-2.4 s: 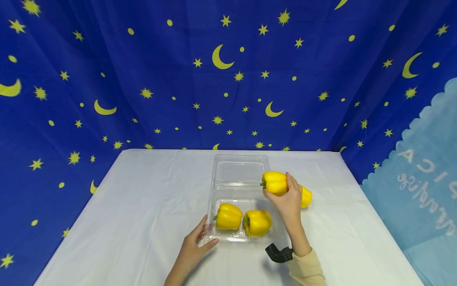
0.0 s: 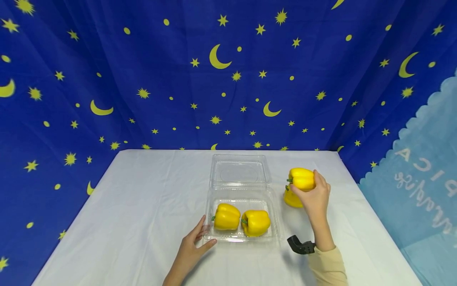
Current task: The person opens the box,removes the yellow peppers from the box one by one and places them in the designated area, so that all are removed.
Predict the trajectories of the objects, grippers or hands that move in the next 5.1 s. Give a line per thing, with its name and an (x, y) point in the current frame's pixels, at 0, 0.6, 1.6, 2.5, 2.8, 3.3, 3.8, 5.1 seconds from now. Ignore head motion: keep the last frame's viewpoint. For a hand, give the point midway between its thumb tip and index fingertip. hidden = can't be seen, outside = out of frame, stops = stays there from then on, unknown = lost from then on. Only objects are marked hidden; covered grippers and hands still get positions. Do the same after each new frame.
yellow bell pepper: (302, 180) (309, 180) (319, 183) (326, 188) (326, 189) (329, 192) (329, 194) (326, 198)
right hand: (302, 178) (309, 179) (319, 181) (327, 186) (327, 188) (330, 191) (330, 193) (328, 197)

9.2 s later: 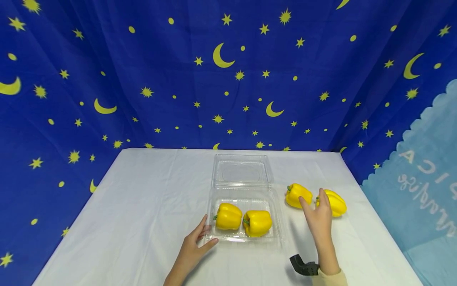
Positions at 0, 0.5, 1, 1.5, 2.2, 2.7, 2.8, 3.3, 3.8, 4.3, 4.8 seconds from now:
right hand: (310, 193) (306, 195) (303, 196) (297, 198) (291, 199) (286, 198) (285, 199) (283, 200) (276, 202) (268, 205) (264, 207)

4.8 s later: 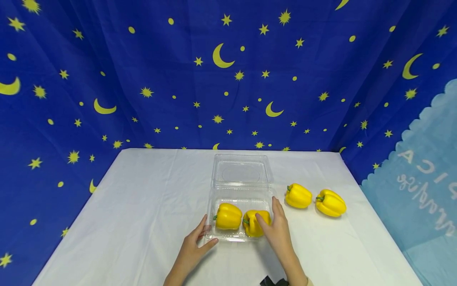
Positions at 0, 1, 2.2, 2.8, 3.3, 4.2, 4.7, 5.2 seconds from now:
yellow bell pepper: (258, 223) (258, 223) (257, 223) (258, 220) (259, 216) (263, 213) (267, 212) (271, 211)
right hand: (264, 207) (255, 213) (256, 219) (256, 215) (258, 212) (262, 210) (266, 209) (271, 208)

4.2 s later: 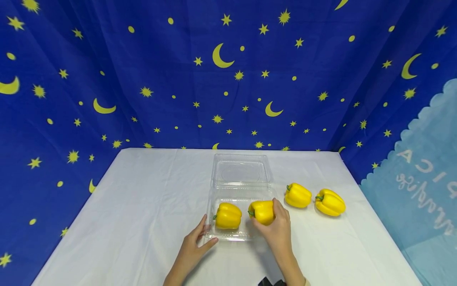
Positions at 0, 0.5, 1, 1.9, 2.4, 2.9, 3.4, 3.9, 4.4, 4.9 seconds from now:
yellow bell pepper: (263, 213) (267, 211) (271, 211) (288, 209) (293, 209) (299, 211) (299, 212) (300, 214) (300, 217) (300, 219)
right hand: (262, 210) (266, 208) (271, 207) (288, 206) (294, 208) (299, 208) (299, 209) (300, 211) (300, 213) (301, 215)

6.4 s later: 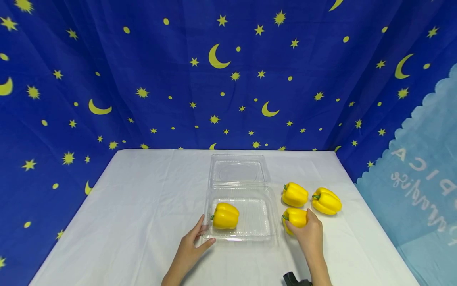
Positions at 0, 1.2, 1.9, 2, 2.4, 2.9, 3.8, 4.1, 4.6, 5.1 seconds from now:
right hand: (297, 217) (299, 216) (298, 209) (297, 209) (292, 207) (286, 207) (272, 205) (267, 205) (257, 204) (250, 204)

